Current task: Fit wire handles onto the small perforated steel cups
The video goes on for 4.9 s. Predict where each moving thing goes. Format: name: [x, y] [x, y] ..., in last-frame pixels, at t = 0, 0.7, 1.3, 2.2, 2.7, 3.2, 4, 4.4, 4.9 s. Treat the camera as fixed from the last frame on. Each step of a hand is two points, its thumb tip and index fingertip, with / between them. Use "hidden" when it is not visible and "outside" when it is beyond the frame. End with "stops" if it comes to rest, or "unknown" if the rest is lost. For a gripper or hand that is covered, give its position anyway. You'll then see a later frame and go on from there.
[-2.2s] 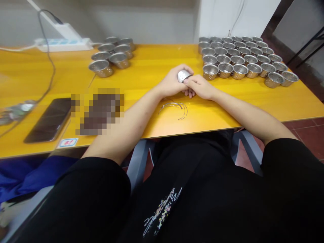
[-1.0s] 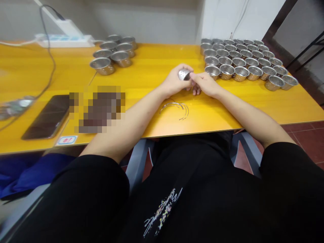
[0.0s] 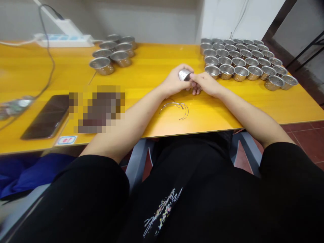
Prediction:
right hand: [181, 72]/[189, 88] [183, 72]/[189, 88] [183, 73]/[190, 88] [185, 75]/[189, 89] [183, 75]/[189, 88] [186, 77]/[189, 87] [184, 81]/[194, 88] stops

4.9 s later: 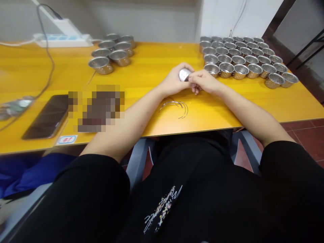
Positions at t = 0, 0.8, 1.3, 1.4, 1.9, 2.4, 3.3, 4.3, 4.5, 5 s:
left hand: [192, 88]/[190, 73] [193, 90]/[192, 75] [192, 89]/[192, 75] [191, 89]/[192, 75] [194, 90]/[193, 74] [196, 90]/[196, 69] [196, 87]/[194, 73] [194, 86]/[191, 71] stops
right hand: [183, 79]/[193, 86] [181, 79]/[193, 87] [182, 80]/[193, 87] [182, 81]/[193, 87] [183, 81]/[195, 86] [186, 76]/[193, 80] [188, 77]/[192, 80] [183, 78]/[190, 82] [182, 77]/[189, 79] [188, 68]/[194, 78]

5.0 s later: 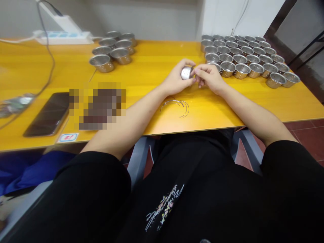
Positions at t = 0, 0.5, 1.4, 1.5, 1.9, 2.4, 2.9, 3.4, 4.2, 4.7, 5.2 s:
small perforated steel cup: [187, 73] [187, 72] [188, 74] [188, 74] [189, 75] [190, 74] [190, 73] [191, 76] [192, 79] [197, 76] [260, 84]
curved wire handle: [195, 80] [192, 83] [197, 84] [198, 84] hidden hidden hidden hidden [193, 75] [198, 74] hidden
left hand: [196, 84]/[193, 67] [192, 83]/[191, 65] [195, 87]/[193, 70] [195, 87]/[194, 71] [196, 88]/[194, 71] [194, 86]/[195, 72] [195, 85]/[195, 72] [199, 85]/[196, 72] [195, 66]/[196, 68] [193, 59]/[197, 68] [195, 65]/[195, 71]
right hand: [190, 66]/[195, 76] [192, 65]/[193, 76] [190, 77]/[199, 80] [192, 77]/[199, 79] [192, 79]/[200, 81] [191, 77]/[200, 80] [188, 75]/[200, 77] [190, 73]/[199, 77] [186, 73]/[197, 69] [198, 76]/[197, 71] [265, 82]/[264, 78]

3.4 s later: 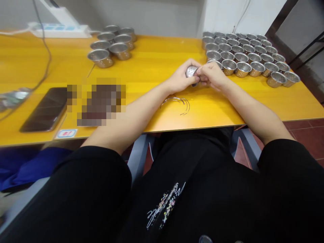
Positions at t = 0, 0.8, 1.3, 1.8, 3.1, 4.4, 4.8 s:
small perforated steel cup: [192, 73] [193, 77] [197, 73] [260, 83] [264, 79] stops
left hand: [199, 83]/[196, 70] [196, 63]/[197, 65] [194, 56]/[198, 65] [196, 62]/[195, 68] [199, 71]/[198, 74] [183, 100]/[183, 96] [183, 100]/[183, 100]
right hand: [191, 70]/[200, 75] [187, 71]/[198, 67] [199, 74]/[198, 68] [266, 81]/[264, 77] [267, 74]/[265, 79] [196, 110]/[189, 115] [196, 106]/[188, 111]

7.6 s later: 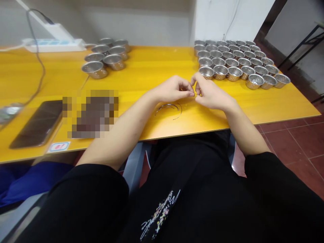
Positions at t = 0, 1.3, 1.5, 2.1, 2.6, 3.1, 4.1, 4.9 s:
small perforated steel cup: [114, 62] [114, 62] [114, 62] [114, 62] [112, 60] [119, 60] [184, 82] [191, 94]
curved wire handle: [195, 94] [189, 90] [188, 92] [191, 96] [190, 101] [190, 101] [192, 96] [200, 84]
left hand: [191, 98]/[190, 97] [190, 71]/[184, 84] [190, 72]/[183, 84] [164, 71]/[149, 67] [155, 65]/[140, 76] [149, 70]/[127, 65] [197, 93]/[191, 73] [198, 110]/[200, 86]
right hand: [197, 98]/[187, 86] [193, 95]/[185, 86] [193, 95]/[185, 87] [193, 94]/[187, 96] [196, 97]/[188, 102] [195, 99]/[189, 103] [194, 98]/[190, 100] [199, 82]/[199, 83]

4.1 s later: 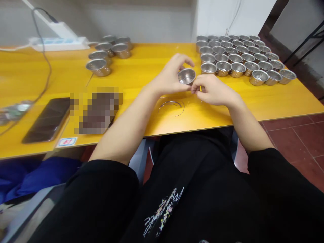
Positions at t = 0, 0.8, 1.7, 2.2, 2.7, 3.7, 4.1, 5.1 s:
small perforated steel cup: [186, 77] [193, 90] [194, 90] [194, 88] [195, 90] [197, 92] [197, 92] [195, 88]
curved wire handle: [194, 92] [202, 81] [203, 85] [200, 86] hidden hidden hidden [204, 91]
left hand: [200, 89]/[194, 70] [201, 106]/[203, 82] [201, 107]/[206, 74] [200, 104]/[204, 72] [201, 107]/[208, 77] [203, 108]/[210, 84] [203, 108]/[210, 86] [199, 105]/[204, 81]
right hand: [196, 95]/[192, 97] [202, 78]/[202, 80] [202, 82]/[197, 85] [199, 89]/[201, 96] [198, 92]/[208, 100] [200, 93]/[208, 101] [199, 94]/[208, 101] [194, 84]/[203, 91]

